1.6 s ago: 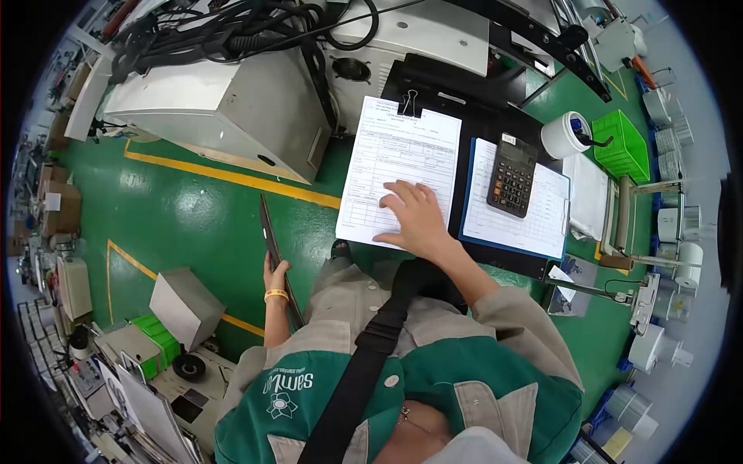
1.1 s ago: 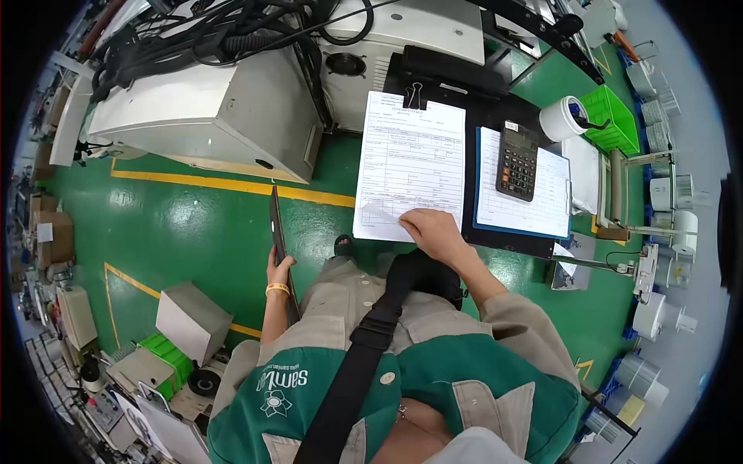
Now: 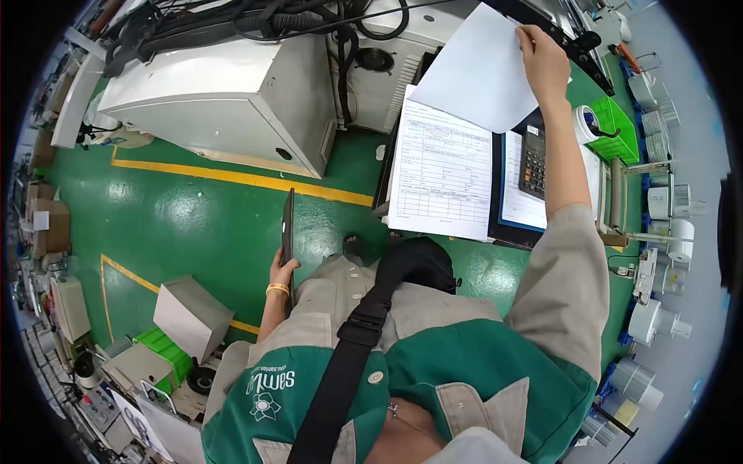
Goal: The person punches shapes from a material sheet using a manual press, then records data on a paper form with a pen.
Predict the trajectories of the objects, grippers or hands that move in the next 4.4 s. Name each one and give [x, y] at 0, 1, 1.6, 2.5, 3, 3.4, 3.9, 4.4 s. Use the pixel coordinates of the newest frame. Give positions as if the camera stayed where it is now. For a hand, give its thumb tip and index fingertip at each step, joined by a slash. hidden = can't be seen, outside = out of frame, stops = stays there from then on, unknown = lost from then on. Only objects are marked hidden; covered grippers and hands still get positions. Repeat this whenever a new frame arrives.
black sheet with circular cuts: [288, 238] [315, 276] [326, 309] [320, 303] [316, 301] [319, 303] stops
clipped white paper forms: [459, 110] [465, 124] [471, 150] [451, 164] [456, 166] [469, 151] [463, 129] [467, 127]
left hand: [296, 262]/[283, 247] [327, 301]/[310, 286] [344, 335]/[325, 326] [337, 332]/[316, 320] [333, 332]/[314, 321] [336, 334]/[316, 322] [338, 337]/[318, 326] [341, 336]/[321, 325]
right hand: [521, 31]/[524, 31] [524, 65]/[516, 47] [523, 98]/[528, 92] [443, 234]/[449, 200] [459, 215]/[461, 212] [516, 130]/[519, 130] [521, 69]/[526, 69] [521, 66]/[527, 67]

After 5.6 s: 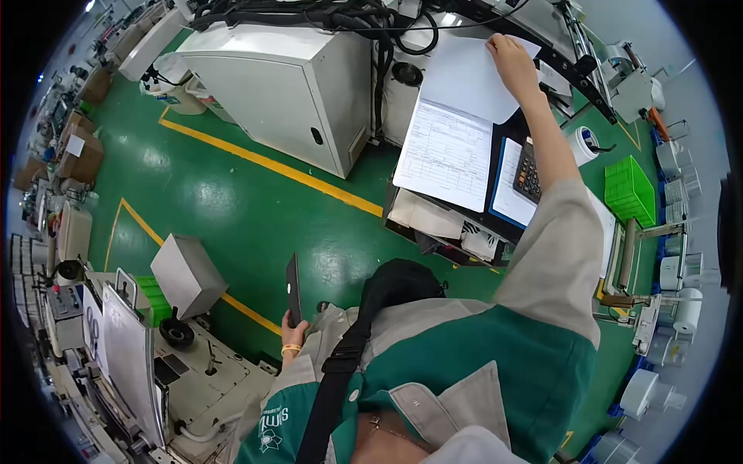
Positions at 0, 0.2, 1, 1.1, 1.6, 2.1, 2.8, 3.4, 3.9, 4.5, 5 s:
black sheet with circular cuts: [294, 292] [291, 296] [306, 284] [305, 277] [340, 135] [376, 42] [402, 49] [407, 51] stops
clipped white paper forms: [457, 109] [458, 107] [464, 107] [465, 106] [467, 106] [452, 80] [449, 77] [456, 94] stops
left hand: [306, 322]/[290, 310] [305, 325]/[290, 315] [319, 314]/[304, 303] [315, 310]/[303, 297] [328, 161]/[331, 151] [394, 29]/[415, 36] [441, 35]/[442, 48] [446, 36]/[432, 49] stops
right hand: [488, 45]/[495, 45] [491, 41]/[498, 41] [495, 42]/[501, 41] [497, 43]/[503, 42] [491, 48]/[497, 46] [484, 37]/[490, 37] [465, 104]/[469, 86] [444, 194]/[453, 171] [448, 185]/[448, 180] [453, 176]/[454, 176] [454, 176]/[454, 167]

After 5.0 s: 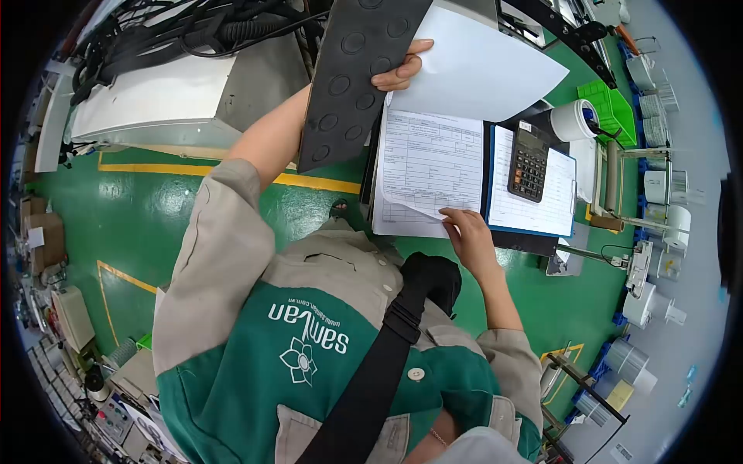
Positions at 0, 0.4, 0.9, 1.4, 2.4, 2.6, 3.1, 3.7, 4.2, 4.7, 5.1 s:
right hand: [447, 223]/[446, 212] [449, 224]/[447, 216] [453, 223]/[452, 219] [484, 188]/[486, 185] [460, 212]/[463, 210] [458, 213]/[460, 212] [456, 217]/[457, 215] [459, 214]/[462, 214] [463, 207]/[468, 207] [521, 113]/[525, 112] [519, 53]/[523, 50]

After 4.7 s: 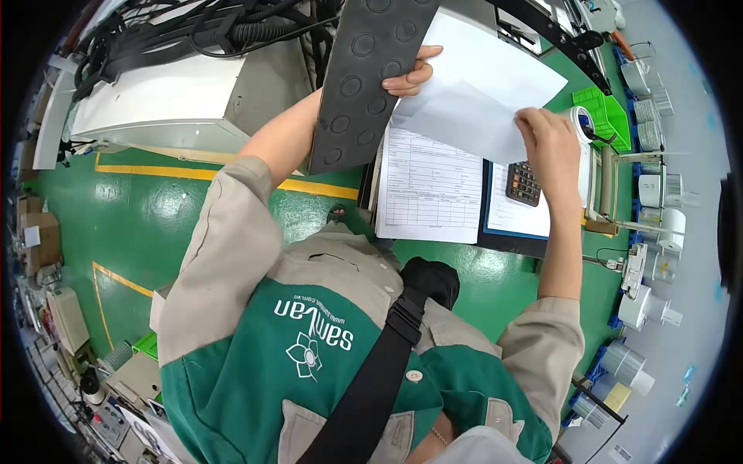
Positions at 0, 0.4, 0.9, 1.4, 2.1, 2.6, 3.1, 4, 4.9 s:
black sheet with circular cuts: [362, 84] [359, 83] [357, 82] [359, 71] [358, 68] [375, 67] [376, 63] [378, 67] [369, 67]
clipped white paper forms: [447, 133] [443, 121] [447, 123] [451, 118] stops
left hand: [433, 43]/[407, 78] [432, 48]/[403, 77] [426, 38]/[404, 76] [425, 28]/[405, 65] [403, 29]/[443, 47] [408, 33]/[446, 42] [415, 25]/[448, 35] [414, 30]/[451, 42] [396, 24]/[440, 40]
right hand: [522, 120]/[526, 119] [521, 63]/[524, 61] [520, 58]/[524, 57] [517, 41]/[521, 40] [522, 43]/[526, 47] [472, 164]/[479, 147] [437, 236]/[437, 223] [452, 213]/[460, 210] [497, 47]/[506, 50]

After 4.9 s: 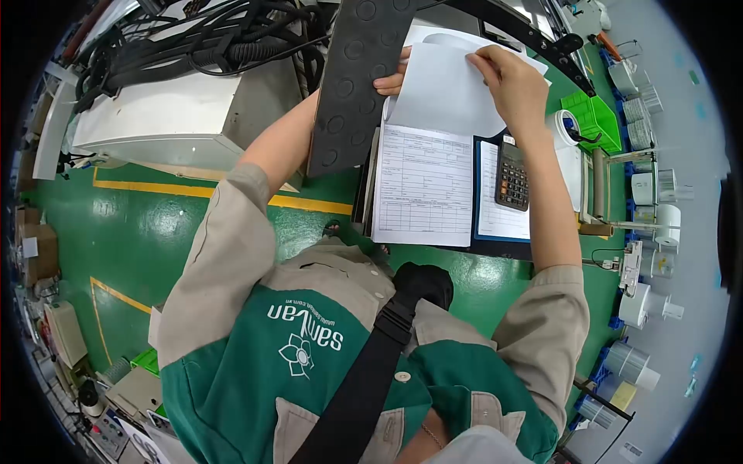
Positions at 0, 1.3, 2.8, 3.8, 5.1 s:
black sheet with circular cuts: [355, 84] [353, 78] [249, 405] [234, 417] [256, 415]
clipped white paper forms: [435, 125] [434, 124] [432, 210] [442, 163] [452, 176]
left hand: [380, 41]/[421, 54] [381, 40]/[420, 56] [257, 381]/[270, 362] [240, 393]/[249, 379] [262, 391]/[273, 377]
right hand: [473, 57]/[483, 60] [485, 68]/[487, 53] [447, 233]/[450, 230] [504, 90]/[507, 85] [498, 115]/[501, 105]

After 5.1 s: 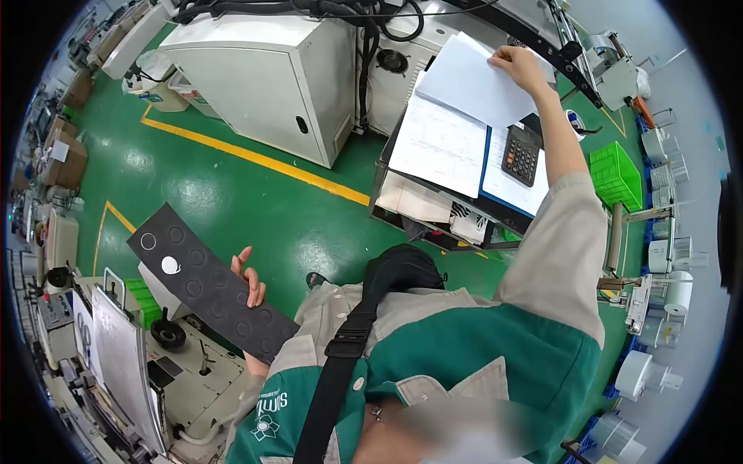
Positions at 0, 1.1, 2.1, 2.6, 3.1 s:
black sheet with circular cuts: [209, 285] [195, 278] [224, 286] [192, 289] [129, 258]
clipped white paper forms: [459, 107] [454, 118] [460, 102] [452, 110] [393, 144]
left hand: [229, 263]/[248, 247] [219, 263]/[239, 250] [247, 270]/[269, 255] [202, 290]/[232, 263] [131, 251]/[143, 253]
right hand: [492, 60]/[496, 58] [490, 83]/[488, 82] [495, 48]/[498, 47] [492, 76]/[494, 74] [396, 107]/[401, 90]

